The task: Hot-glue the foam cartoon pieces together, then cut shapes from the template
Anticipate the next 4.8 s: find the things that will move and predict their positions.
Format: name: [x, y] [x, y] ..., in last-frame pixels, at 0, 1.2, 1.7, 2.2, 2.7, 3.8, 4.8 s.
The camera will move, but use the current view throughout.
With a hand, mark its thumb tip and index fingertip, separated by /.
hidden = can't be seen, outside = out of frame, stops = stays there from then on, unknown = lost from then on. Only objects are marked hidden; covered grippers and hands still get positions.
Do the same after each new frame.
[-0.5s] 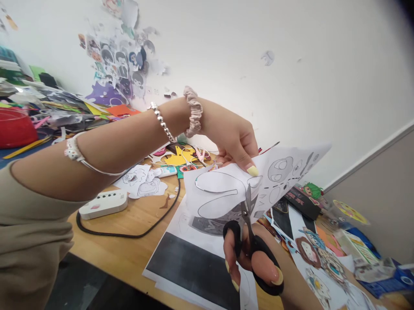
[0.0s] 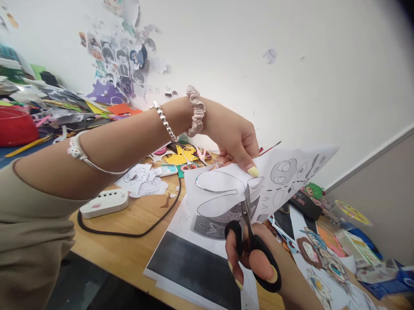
black-handled scissors: [250, 235] [247, 232] [247, 232] [245, 231] [245, 230] [242, 231] [241, 229]
printed paper template sheet: [260, 189] [252, 188] [250, 189] [250, 189] [248, 189] [247, 189] [244, 189]
left hand: [264, 176]/[234, 166] [257, 178]/[231, 167] [259, 181]/[231, 168] [257, 180]/[229, 164] [259, 182]/[229, 165] [257, 184]/[229, 167] [254, 181]/[228, 167]
right hand: [260, 262]/[232, 267] [264, 261]/[229, 267] [260, 255]/[228, 266] [261, 255]/[230, 263] [261, 254]/[229, 263] [249, 249]/[231, 260] [251, 251]/[225, 258]

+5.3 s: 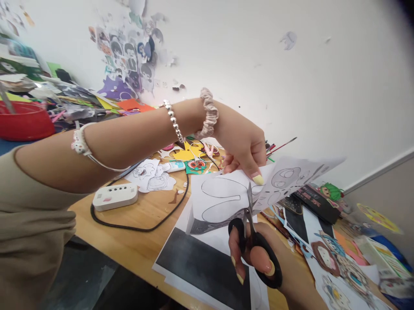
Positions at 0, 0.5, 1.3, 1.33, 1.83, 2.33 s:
left hand: [269, 185]/[239, 168] [271, 187]/[239, 168] [263, 184]/[238, 172] [263, 184]/[239, 172] [264, 185]/[240, 170] [264, 183]/[237, 180]

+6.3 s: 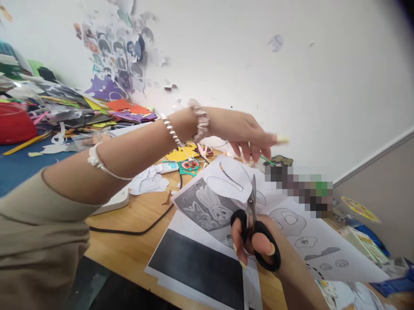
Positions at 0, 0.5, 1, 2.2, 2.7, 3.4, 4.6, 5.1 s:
black-handled scissors: [252, 221] [273, 176] [252, 169] [255, 171] [255, 171] [256, 171] [258, 174] [259, 174]
printed paper template sheet: [268, 211] [295, 179] [276, 167] [272, 164] stops
right hand: [264, 241]/[235, 251] [285, 182]/[246, 196] [260, 171]/[233, 188] [263, 175]/[237, 193] [264, 175]/[237, 192] [264, 177]/[239, 193] [266, 182]/[239, 195] [266, 182]/[239, 196]

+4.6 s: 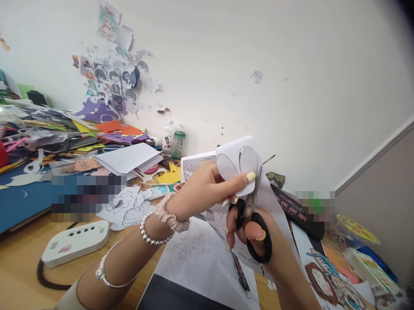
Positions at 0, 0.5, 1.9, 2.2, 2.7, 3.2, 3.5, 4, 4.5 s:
printed paper template sheet: [265, 201] [265, 201] [226, 215] [225, 218] [224, 219] [225, 219] [225, 220] [225, 223] [225, 225]
left hand: [256, 177]/[235, 193] [256, 180]/[236, 195] [258, 183]/[237, 203] [257, 184]/[236, 202] [257, 186]/[234, 203] [257, 189]/[234, 205] [257, 190]/[234, 206] [256, 193]/[237, 207] [255, 195]/[239, 208]
right hand: [259, 230]/[231, 236] [258, 228]/[231, 236] [260, 226]/[238, 237] [258, 226]/[235, 235] [262, 230]/[234, 234] [262, 228]/[235, 234] [260, 225]/[236, 236] [264, 226]/[238, 237] [261, 226]/[242, 237]

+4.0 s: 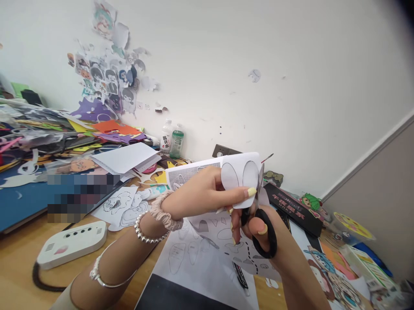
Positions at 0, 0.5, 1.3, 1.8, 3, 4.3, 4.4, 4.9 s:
black-handled scissors: [254, 214] [255, 212] [256, 209] [252, 198] [256, 199] [247, 230] [245, 225] [253, 234]
printed paper template sheet: [223, 222] [223, 225] [222, 233] [221, 231] [206, 214] [219, 224] stops
paper cutout with two ear shapes: hidden hidden hidden [237, 173] [196, 141] [213, 225] [213, 224] [221, 226]
left hand: [254, 192]/[235, 206] [253, 193]/[237, 207] [253, 201]/[233, 212] [243, 189]/[238, 196] [198, 152]/[194, 158] [214, 233]/[206, 241] [212, 234]/[206, 240] [211, 232]/[211, 233]
right hand: [261, 225]/[236, 236] [259, 224]/[240, 236] [259, 218]/[240, 234] [248, 199]/[235, 216] [244, 202]/[249, 203] [233, 225]/[233, 227] [226, 224]/[227, 229] [235, 227]/[234, 233]

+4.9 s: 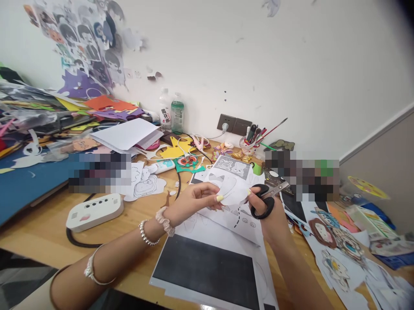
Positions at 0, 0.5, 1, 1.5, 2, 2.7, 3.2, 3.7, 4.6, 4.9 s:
black-handled scissors: [267, 196] [263, 203] [247, 209] [251, 201] [253, 204] [251, 206] [236, 223] [232, 223] stops
paper cutout with two ear shapes: [233, 191] [230, 198] [218, 219] [221, 192] [227, 189] [229, 190] [223, 180] [226, 187] [225, 190] [225, 191]
left hand: [223, 196]/[222, 197] [222, 196]/[222, 196] [222, 203]/[225, 201] [223, 203]/[220, 206] [223, 197]/[220, 206] [217, 193]/[214, 204] [208, 182]/[204, 194] [212, 191]/[209, 202] stops
right hand: [247, 191]/[246, 197] [242, 198]/[243, 203] [229, 211]/[232, 216] [232, 199]/[233, 203] [236, 196]/[236, 201] [232, 198]/[229, 207] [229, 239]/[239, 247] [224, 233]/[236, 245] [223, 236]/[239, 248] [224, 233]/[239, 248]

